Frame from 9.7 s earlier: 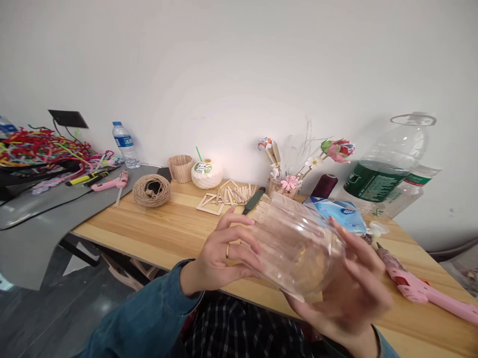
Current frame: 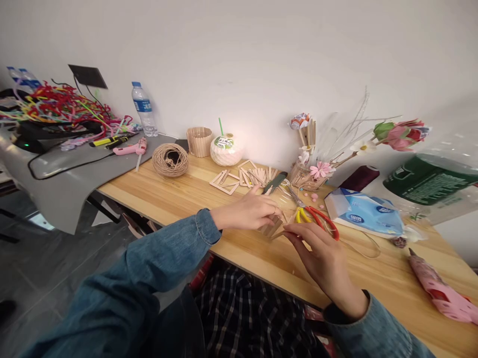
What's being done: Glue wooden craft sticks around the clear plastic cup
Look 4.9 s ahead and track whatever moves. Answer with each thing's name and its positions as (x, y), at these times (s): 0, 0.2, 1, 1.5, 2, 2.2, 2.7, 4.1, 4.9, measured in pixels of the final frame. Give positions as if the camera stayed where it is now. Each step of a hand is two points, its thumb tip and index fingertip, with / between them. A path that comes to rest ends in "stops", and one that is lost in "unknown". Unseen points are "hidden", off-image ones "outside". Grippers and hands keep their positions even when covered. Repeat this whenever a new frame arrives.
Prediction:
clear plastic cup with craft sticks glued on: (275, 223) (275, 223) (276, 223) (277, 224) (276, 226) (277, 226) (282, 224) (296, 218) (300, 220)
wooden craft stick: (279, 234) (278, 232) (279, 226) (280, 227) (280, 226) (280, 226) (285, 223) (297, 215) (302, 219)
left hand: (275, 221)/(278, 222) (274, 222)/(279, 222) (277, 222)/(276, 225) (276, 223)/(277, 226) (284, 229)/(275, 227) (284, 228)/(274, 228) (283, 226)/(276, 227) (300, 217)/(293, 216) (302, 214)/(295, 213)
right hand: (288, 235)/(285, 230) (289, 232)/(284, 225) (287, 226)/(287, 224) (287, 225)/(287, 225) (285, 225)/(286, 224) (286, 225)/(286, 224) (286, 227)/(287, 215) (321, 225)/(320, 225) (319, 229)/(325, 213)

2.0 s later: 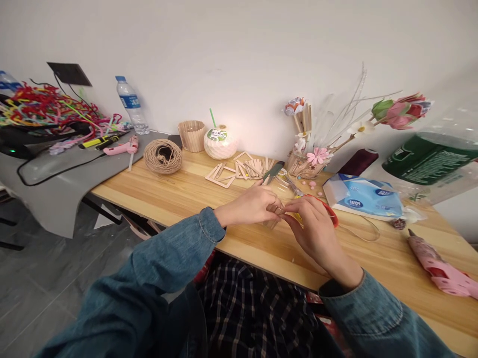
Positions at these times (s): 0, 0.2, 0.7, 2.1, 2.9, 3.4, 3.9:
clear plastic cup with craft sticks glued on: (273, 216) (275, 215) (279, 213) (292, 206) stops
wooden craft stick: (277, 216) (278, 215) (283, 212) (293, 203) (298, 206) (288, 207) (294, 205)
left hand: (282, 219)/(272, 217) (282, 217)/(271, 218) (281, 216)/(274, 217) (296, 204)/(289, 204) (298, 201)/(291, 201) (300, 203)/(296, 204) (293, 202)/(288, 201)
right hand: (282, 214)/(283, 213) (284, 214)/(283, 213) (283, 216)/(284, 204) (318, 211)/(317, 211) (316, 215)/(322, 198) (305, 214)/(318, 205) (328, 213)/(319, 198)

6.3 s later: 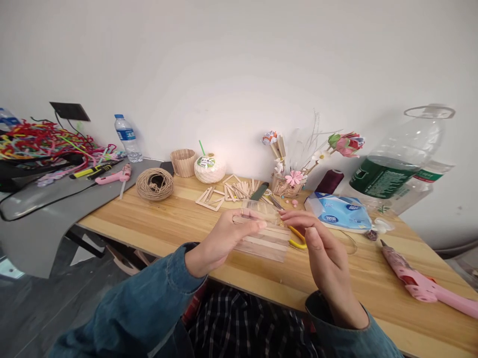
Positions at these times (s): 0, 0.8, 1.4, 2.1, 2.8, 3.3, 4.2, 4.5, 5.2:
left hand: (268, 224)/(264, 223) (258, 259)/(262, 232) (251, 264)/(252, 217) (257, 260)/(253, 210) (256, 262)/(259, 216) (253, 257)/(259, 217) (254, 253)/(257, 214) (258, 251)/(254, 213) (261, 243)/(269, 224)
right hand: (306, 228)/(285, 224) (264, 245)/(257, 217) (249, 249)/(255, 252) (255, 250)/(253, 240) (256, 254)/(254, 240) (256, 253)/(254, 242) (256, 263)/(251, 241) (268, 235)/(270, 241) (296, 224)/(292, 231)

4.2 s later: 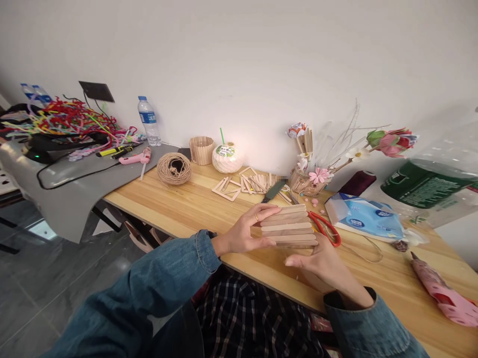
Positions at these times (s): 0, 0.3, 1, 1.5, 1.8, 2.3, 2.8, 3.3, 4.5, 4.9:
clear plastic cup with craft sticks glued on: (288, 227) (286, 221) (285, 230) (292, 217) (294, 232) (289, 230) stops
left hand: (278, 248)/(283, 209) (280, 247)/(277, 208) (285, 239)/(294, 221) (296, 224)/(288, 219) (297, 232)/(295, 222) (299, 241)/(291, 234) (300, 240)/(299, 234) (295, 237)/(289, 230) (291, 232)/(286, 227) (289, 232)/(284, 226)
right hand: (280, 258)/(273, 235) (295, 232)/(294, 238) (328, 224)/(320, 231) (343, 241)/(336, 268) (329, 240)/(326, 225) (316, 244)/(309, 235) (317, 247)/(312, 241) (323, 238)/(320, 233) (329, 229)/(319, 214) (320, 230)/(311, 222)

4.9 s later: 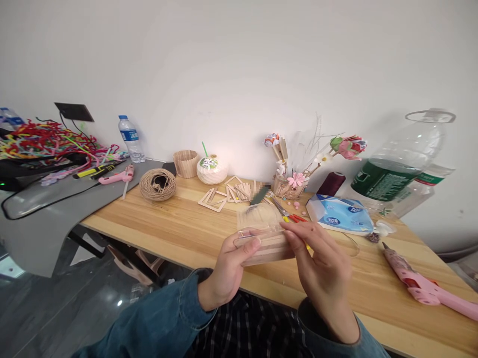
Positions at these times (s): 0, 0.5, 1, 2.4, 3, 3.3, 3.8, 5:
clear plastic cup with craft sticks glued on: (265, 234) (264, 235) (265, 236) (253, 226) (256, 232) (256, 229) (254, 226) (262, 227)
left hand: (261, 238)/(260, 232) (264, 238)/(265, 231) (260, 236)/(260, 230) (264, 237)/(265, 220) (262, 244)/(261, 220) (259, 243)/(260, 220) (260, 243)/(260, 222) (270, 244)/(266, 231)
right hand: (289, 232)/(280, 225) (279, 232)/(278, 228) (302, 225)/(297, 214) (270, 244)/(268, 246) (280, 239)/(277, 243) (287, 237)/(284, 241) (275, 245)/(271, 242) (289, 234)/(293, 221)

